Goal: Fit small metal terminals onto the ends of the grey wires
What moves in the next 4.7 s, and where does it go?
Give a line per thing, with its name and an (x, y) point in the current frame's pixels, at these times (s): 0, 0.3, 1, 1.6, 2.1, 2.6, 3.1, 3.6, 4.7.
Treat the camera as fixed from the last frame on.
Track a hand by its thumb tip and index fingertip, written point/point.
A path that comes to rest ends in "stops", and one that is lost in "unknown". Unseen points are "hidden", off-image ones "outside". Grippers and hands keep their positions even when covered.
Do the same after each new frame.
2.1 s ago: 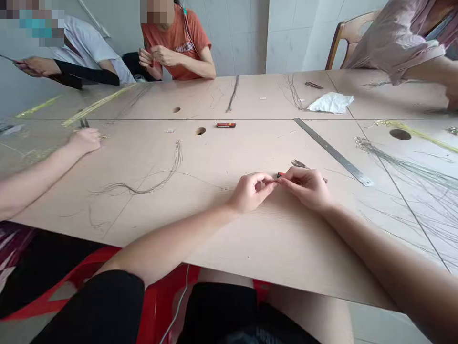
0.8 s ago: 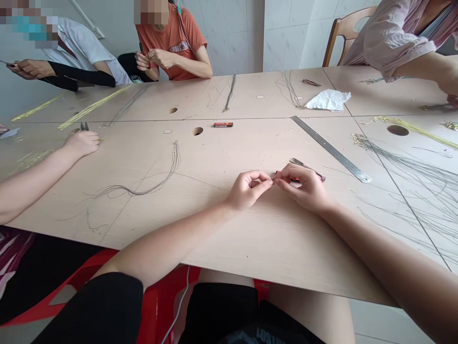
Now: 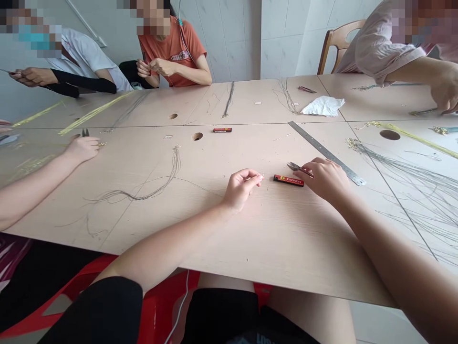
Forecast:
thread snips with dark pink handles: (302, 170) (302, 171) (299, 168) (280, 184) stops
left hand: (263, 176)/(259, 182) (264, 177)/(260, 182) (264, 178)/(260, 182) (267, 182)/(261, 186) (269, 184)/(264, 190) stops
right hand: (296, 171)/(303, 177) (300, 171)/(305, 173) (290, 166)/(285, 162) (276, 187)/(270, 182) (275, 188)/(274, 185) (275, 187)/(274, 185) (276, 185)/(275, 185) (277, 186)/(276, 183) (275, 187)/(275, 188)

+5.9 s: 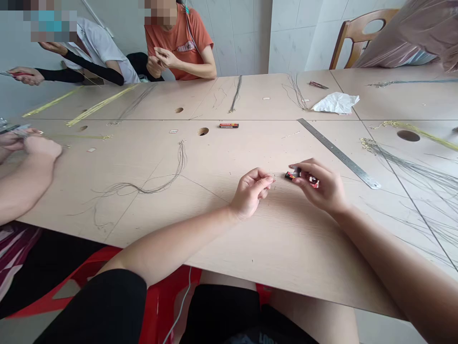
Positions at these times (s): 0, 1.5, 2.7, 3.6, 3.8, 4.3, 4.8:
thread snips with dark pink handles: (306, 177) (290, 183) (293, 186) stops
right hand: (294, 177)/(289, 170) (284, 183)/(281, 183) (283, 189)/(281, 185) stops

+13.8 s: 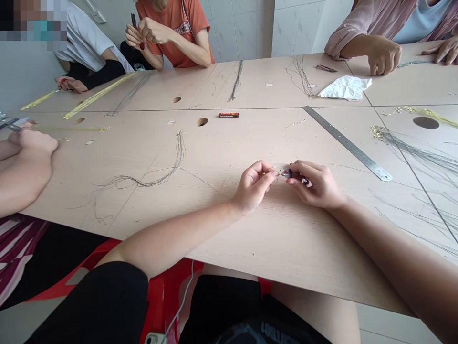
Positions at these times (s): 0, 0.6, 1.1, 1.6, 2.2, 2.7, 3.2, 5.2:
thread snips with dark pink handles: (297, 178) (322, 157) (331, 161) stops
single thin grey wire with metal terminal: (220, 192) (213, 194) (212, 195) (212, 195) (213, 194) (213, 191) (213, 191) (231, 172)
left hand: (278, 171)/(271, 177) (278, 173)/(271, 181) (280, 176)/(273, 183) (280, 178)/(273, 184) (282, 181)/(273, 187) (286, 177)/(273, 185) (283, 172)/(271, 180) (309, 160)/(291, 172)
right hand: (287, 178)/(286, 179) (308, 153)/(314, 163) (282, 179)/(285, 178) (284, 176)/(285, 184) (285, 179)/(286, 185) (291, 176)/(290, 182) (301, 165)/(296, 164) unknown

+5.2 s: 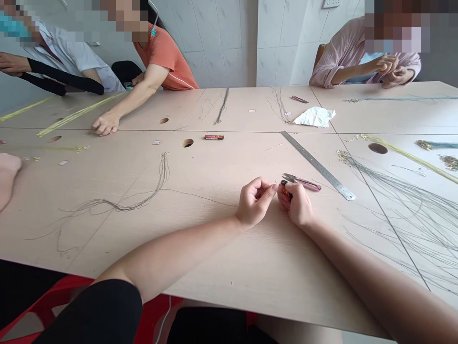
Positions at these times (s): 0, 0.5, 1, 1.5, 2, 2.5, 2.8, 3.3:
red and black lighter: hidden (285, 189) (291, 188) (298, 186) (287, 180) (283, 186) (281, 190) (281, 190)
left hand: (282, 186)/(269, 196) (283, 187)/(269, 196) (282, 186)/(270, 196) (282, 186)/(270, 197) (278, 184)/(267, 195) (273, 181)/(265, 192) (274, 182)/(269, 194) (276, 185)/(274, 195)

